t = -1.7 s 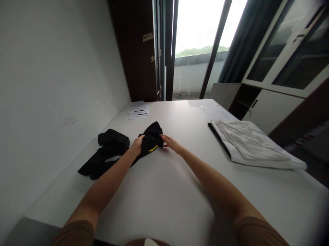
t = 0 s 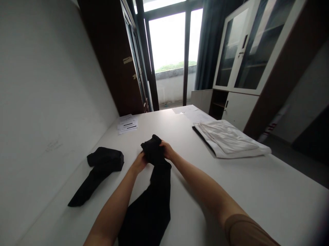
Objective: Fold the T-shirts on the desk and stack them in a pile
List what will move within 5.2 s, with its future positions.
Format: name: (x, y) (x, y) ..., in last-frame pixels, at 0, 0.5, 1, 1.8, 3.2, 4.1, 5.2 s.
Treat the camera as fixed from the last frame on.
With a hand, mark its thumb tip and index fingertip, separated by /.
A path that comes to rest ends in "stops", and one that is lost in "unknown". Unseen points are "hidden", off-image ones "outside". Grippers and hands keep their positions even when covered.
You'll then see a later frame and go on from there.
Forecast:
black T-shirt with white LIFE print: (157, 181) (158, 179) (151, 183) (148, 189) (148, 188) (151, 175) (141, 168)
crumpled plain black garment: (99, 172) (99, 172) (99, 172) (69, 187) (67, 190) stops
left hand: (148, 151)/(149, 147) (142, 148)/(141, 149) (130, 152)/(128, 153) (109, 159)/(108, 157) (136, 150)/(140, 152) (119, 141)/(122, 138) (99, 129)/(101, 130)

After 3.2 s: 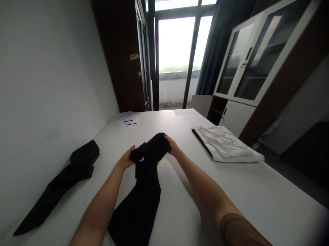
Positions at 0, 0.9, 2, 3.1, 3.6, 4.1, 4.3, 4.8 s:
black T-shirt with white LIFE print: (147, 183) (152, 171) (143, 163) (135, 155) (150, 182) stops
left hand: (137, 146)/(141, 148) (122, 135)/(125, 133) (104, 121)/(106, 122) (80, 76)/(74, 75) (135, 156)/(133, 150) (149, 164)/(147, 155) (148, 160)/(146, 152) (147, 154)/(144, 148)
right hand: (164, 136)/(161, 136) (176, 119)/(172, 122) (184, 114)/(179, 115) unknown

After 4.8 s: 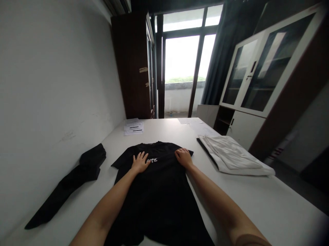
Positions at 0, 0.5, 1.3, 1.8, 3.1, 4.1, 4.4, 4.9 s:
left hand: (151, 160)/(148, 154) (152, 159)/(150, 154) (198, 222)/(198, 221) (181, 187)/(181, 188) (121, 155)/(120, 154) (120, 160)/(118, 157) (124, 167)/(120, 170) (123, 160)/(122, 162)
right hand: (177, 152)/(176, 152) (186, 154)/(186, 152) (185, 153)/(180, 145) (191, 151)/(192, 146) (190, 151)/(191, 144) (186, 149)/(186, 144) (162, 163)/(161, 157) (161, 158)/(162, 152)

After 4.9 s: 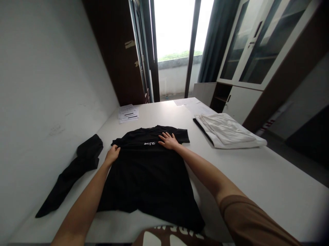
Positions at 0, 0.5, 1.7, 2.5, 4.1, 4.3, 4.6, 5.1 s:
black T-shirt with white LIFE print: (150, 167) (151, 169) (151, 169) (152, 168) (160, 160) stops
left hand: (120, 148)/(119, 150) (119, 173)/(115, 176) (142, 145)/(139, 140) (141, 142)/(139, 137) (149, 134)/(145, 130) (149, 134)/(146, 131) (164, 147)/(164, 142) (129, 162)/(127, 154)
right hand: (159, 142)/(159, 136) (161, 141)/(160, 136) (165, 136)/(165, 136) (178, 134)/(182, 132) (185, 122)/(184, 120) (187, 127)/(186, 125) (187, 129)/(184, 128) (174, 141)/(172, 137)

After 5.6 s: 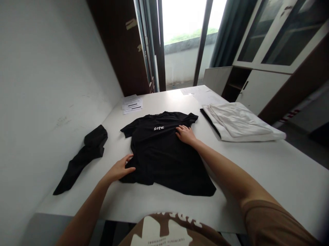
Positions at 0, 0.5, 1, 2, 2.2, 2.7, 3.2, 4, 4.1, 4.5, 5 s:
left hand: (136, 167)/(135, 156) (139, 188)/(141, 169) (122, 176)/(126, 179) (210, 187)/(216, 181) (204, 178)/(205, 177) (192, 168)/(194, 167) (195, 172)/(199, 172) (202, 175)/(214, 180) (204, 178)/(215, 183) (200, 198)/(203, 194) (191, 173)/(191, 172)
right hand: (177, 133)/(176, 128) (177, 132)/(176, 128) (177, 132)/(177, 128) (178, 132)/(177, 128) (179, 132)/(177, 128) (179, 132)/(177, 128) (178, 132)/(177, 128) (178, 132)/(177, 128) (178, 132)/(177, 128) (178, 132)/(177, 128) (182, 129)/(182, 129)

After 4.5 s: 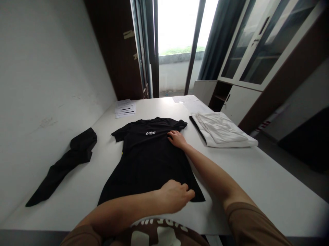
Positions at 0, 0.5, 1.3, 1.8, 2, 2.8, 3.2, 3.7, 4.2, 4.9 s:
left hand: (186, 201)/(189, 197) (178, 177)/(179, 176) (119, 133)/(117, 133) (121, 131)/(120, 129) (135, 132)/(136, 130) (162, 158)/(163, 148) (166, 166)/(168, 153) (164, 164)/(167, 153) (164, 164)/(167, 153) unknown
right hand: (168, 138)/(167, 134) (172, 135)/(172, 134) (179, 134)/(177, 132) (179, 132)/(179, 132) (182, 125)/(186, 125) (184, 124)/(182, 121) (177, 130)/(175, 128) stops

